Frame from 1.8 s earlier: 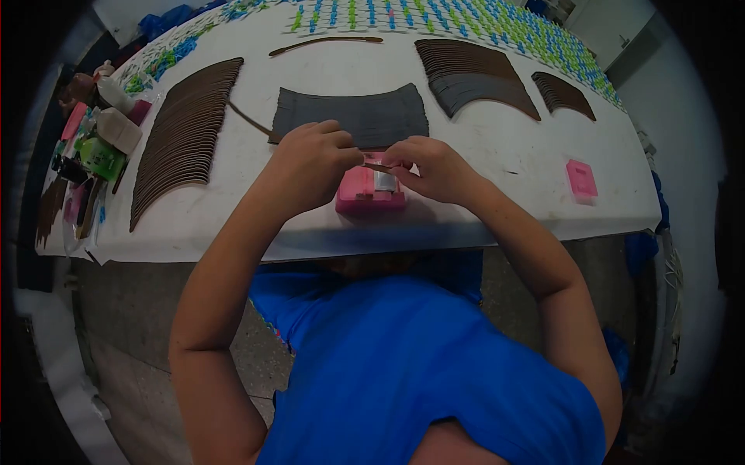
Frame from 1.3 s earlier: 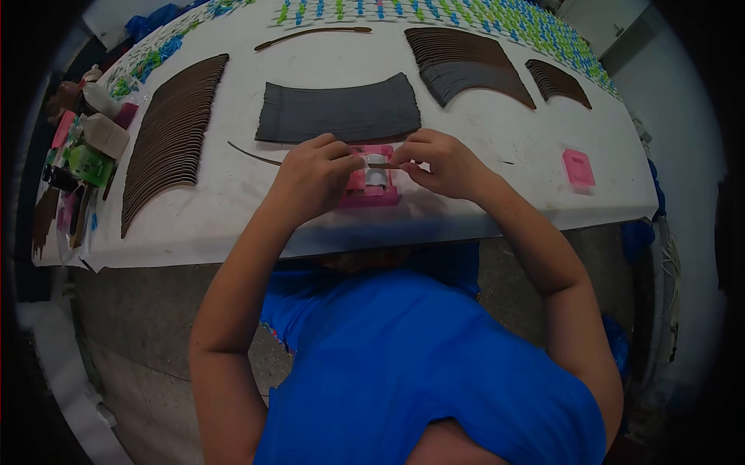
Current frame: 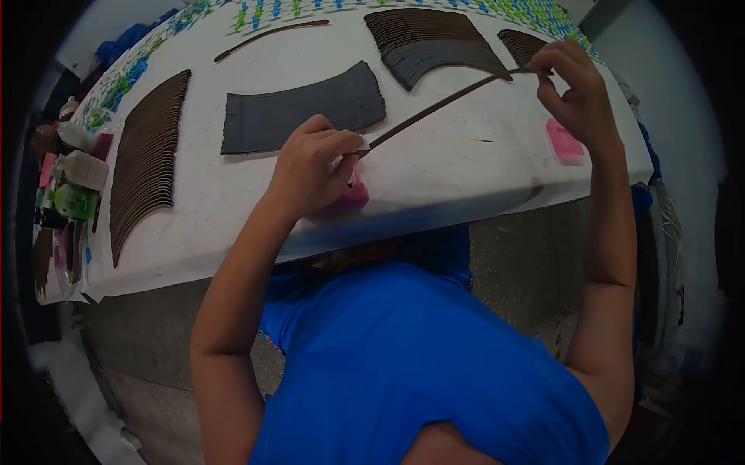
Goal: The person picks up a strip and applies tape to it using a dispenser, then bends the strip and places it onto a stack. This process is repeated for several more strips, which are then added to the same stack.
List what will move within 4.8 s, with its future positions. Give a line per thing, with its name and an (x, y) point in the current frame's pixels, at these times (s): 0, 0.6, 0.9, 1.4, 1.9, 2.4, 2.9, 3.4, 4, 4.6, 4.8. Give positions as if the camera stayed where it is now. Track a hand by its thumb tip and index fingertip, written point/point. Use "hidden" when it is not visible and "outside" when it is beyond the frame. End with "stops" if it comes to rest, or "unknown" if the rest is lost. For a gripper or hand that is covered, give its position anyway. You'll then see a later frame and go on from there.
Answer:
thin brown curved strip: (440, 103) (377, 112) (327, 42) (283, 18) (272, 35) stops
left hand: (347, 156)/(360, 148) (277, 159)/(276, 145) (266, 156)/(264, 144) (205, 135)/(202, 121) (207, 73)/(205, 69) (220, 72)/(213, 64) (219, 67)/(210, 61) stops
right hand: (547, 72)/(544, 71) (519, 123)/(512, 115) (443, 112)/(437, 109) (396, 57)/(394, 33) (336, 24)/(339, 22) (327, 35)/(331, 31) (325, 33)/(327, 31) (325, 34)/(326, 31) (326, 30)/(337, 24) (328, 32)/(340, 22) (322, 36)/(331, 34)

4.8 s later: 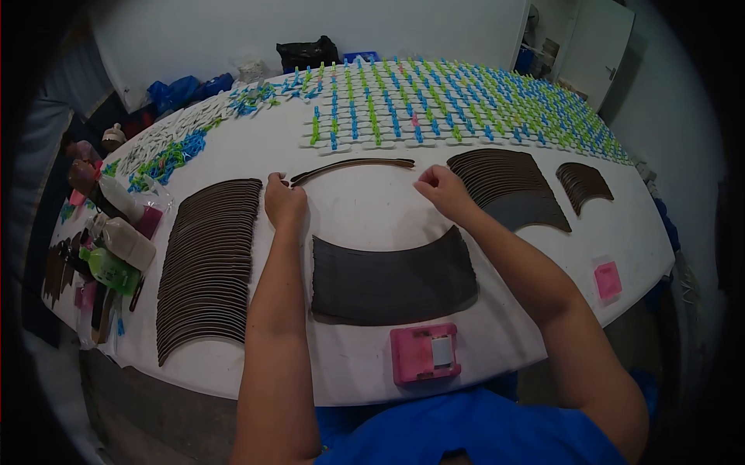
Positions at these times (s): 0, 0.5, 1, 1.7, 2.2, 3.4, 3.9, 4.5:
thin brown curved strip: hidden (389, 322) (409, 319) (406, 321) (357, 328) (335, 334) (357, 349) (451, 338)
left hand: (293, 188)/(282, 178) (288, 199)/(279, 189) (373, 314)/(367, 311) (406, 336)/(404, 333) (416, 350)/(419, 345) (397, 359)/(411, 355) (412, 359)/(427, 355) (413, 359)/(428, 353)
right hand: (415, 187)/(422, 184) (466, 307)/(471, 303) (470, 307)/(474, 305) (471, 303)/(475, 302) (458, 346)/(460, 340) (454, 347)/(447, 348) (471, 343)/(461, 344) (547, 327)/(544, 325)

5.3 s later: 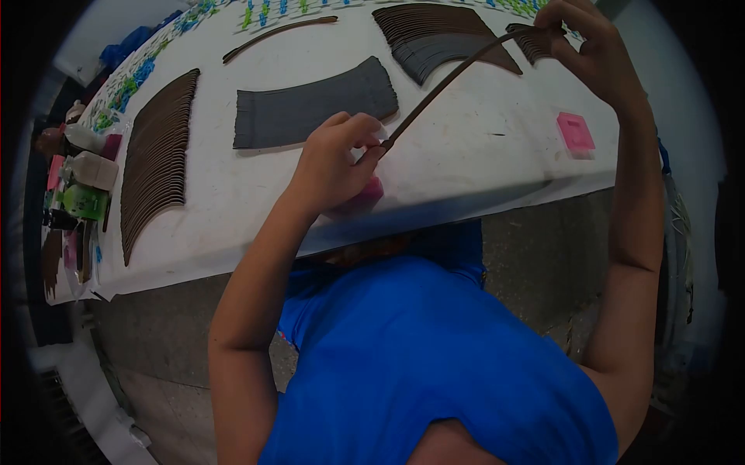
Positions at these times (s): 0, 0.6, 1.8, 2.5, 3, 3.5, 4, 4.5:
thin brown curved strip: (449, 78) (367, 95) (340, 59) (280, 32) (276, 41) (275, 36) stops
left hand: (376, 148)/(378, 138) (267, 148)/(263, 136) (246, 151)/(241, 135) (218, 75)/(207, 71) (227, 75)/(221, 68) (228, 70)/(221, 63) (227, 67)/(222, 62) (226, 67)/(210, 65)
right hand: (563, 45)/(551, 34) (512, 101)/(500, 105) (464, 75)/(462, 67) (362, 21)/(367, 21) (333, 34)/(340, 32) (334, 32)/(337, 29) stops

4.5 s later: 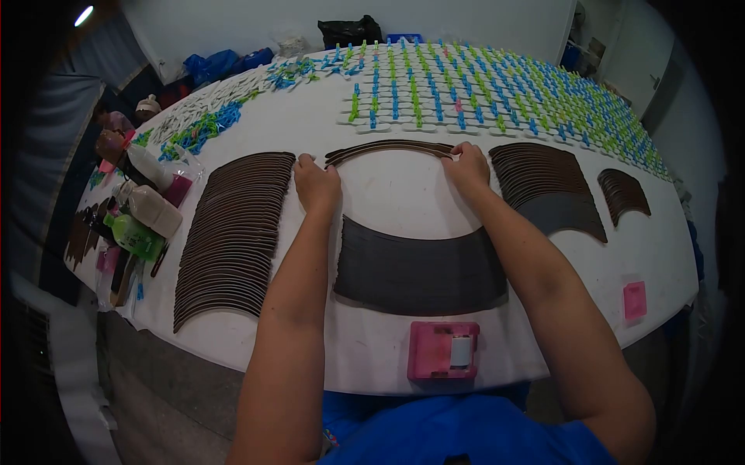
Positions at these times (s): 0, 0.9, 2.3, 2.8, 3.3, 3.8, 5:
thin brown curved strip: hidden hidden (413, 314) (433, 311) (421, 335) (385, 301) (375, 343)
left hand: (329, 168)/(311, 158) (330, 166)/(310, 160) (324, 172)/(307, 158) (400, 297)/(393, 286) (460, 340)/(461, 332) (432, 353)/(445, 350) (432, 359)/(445, 355)
right hand: (445, 160)/(454, 155) (449, 157)/(461, 151) (496, 317)/(501, 311) (499, 307)/(502, 308) (504, 328)/(513, 326) (472, 352)/(472, 348) (487, 348)/(479, 350)

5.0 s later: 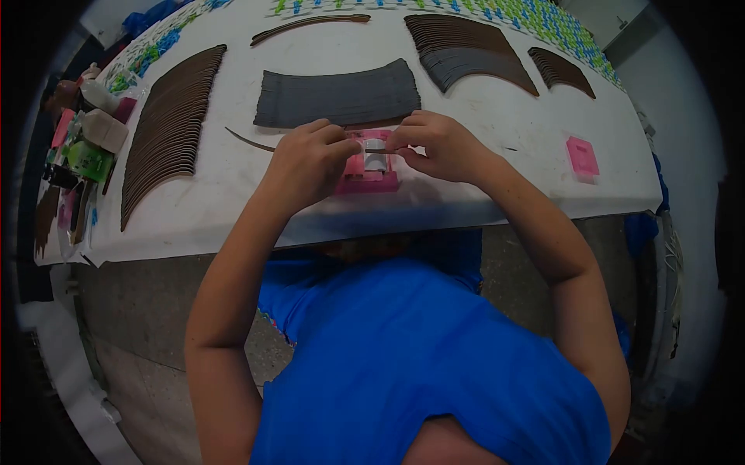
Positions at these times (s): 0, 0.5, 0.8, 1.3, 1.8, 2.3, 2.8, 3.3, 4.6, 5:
thin brown curved strip: (285, 151) (322, 154) (399, 150) (470, 121) (457, 92) (403, 75) (367, 33) (310, 29) stops
left hand: (342, 158)/(355, 151) (341, 159)/(357, 151) (344, 159)/(357, 151) (376, 147)/(389, 142) (362, 127)/(362, 114) (285, 139)/(287, 122) (246, 107)/(245, 85) (253, 54)/(243, 47) (253, 48)/(241, 46) (254, 47)/(239, 46)
right hand: (405, 151)/(394, 149) (436, 154)/(425, 151) (512, 162)/(506, 156) (564, 113)/(561, 107) (560, 75)/(558, 73) (539, 119)/(516, 104) (467, 60)/(466, 50) (377, 24)/(380, 24) (364, 31)/(367, 29) (363, 30)/(367, 28)

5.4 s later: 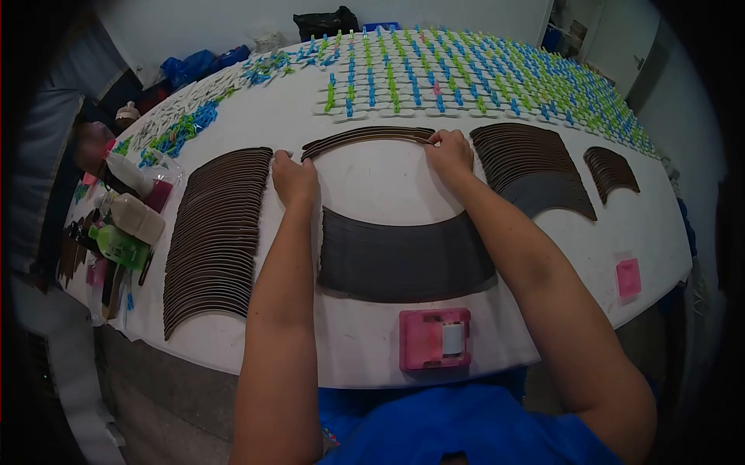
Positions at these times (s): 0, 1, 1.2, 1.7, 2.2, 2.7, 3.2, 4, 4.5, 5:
thin brown curved strip: hidden hidden hidden hidden hidden (399, 301) (398, 300) (411, 297) (416, 304) (351, 288)
right hand: (428, 147)/(432, 145) (427, 146)/(440, 137) (428, 143)/(443, 137) (432, 146)/(443, 138) (481, 240)/(488, 238) (481, 292)/(488, 285) (479, 288)/(485, 287) (486, 286)/(491, 287) (487, 287)/(492, 287) (472, 336)/(471, 332)

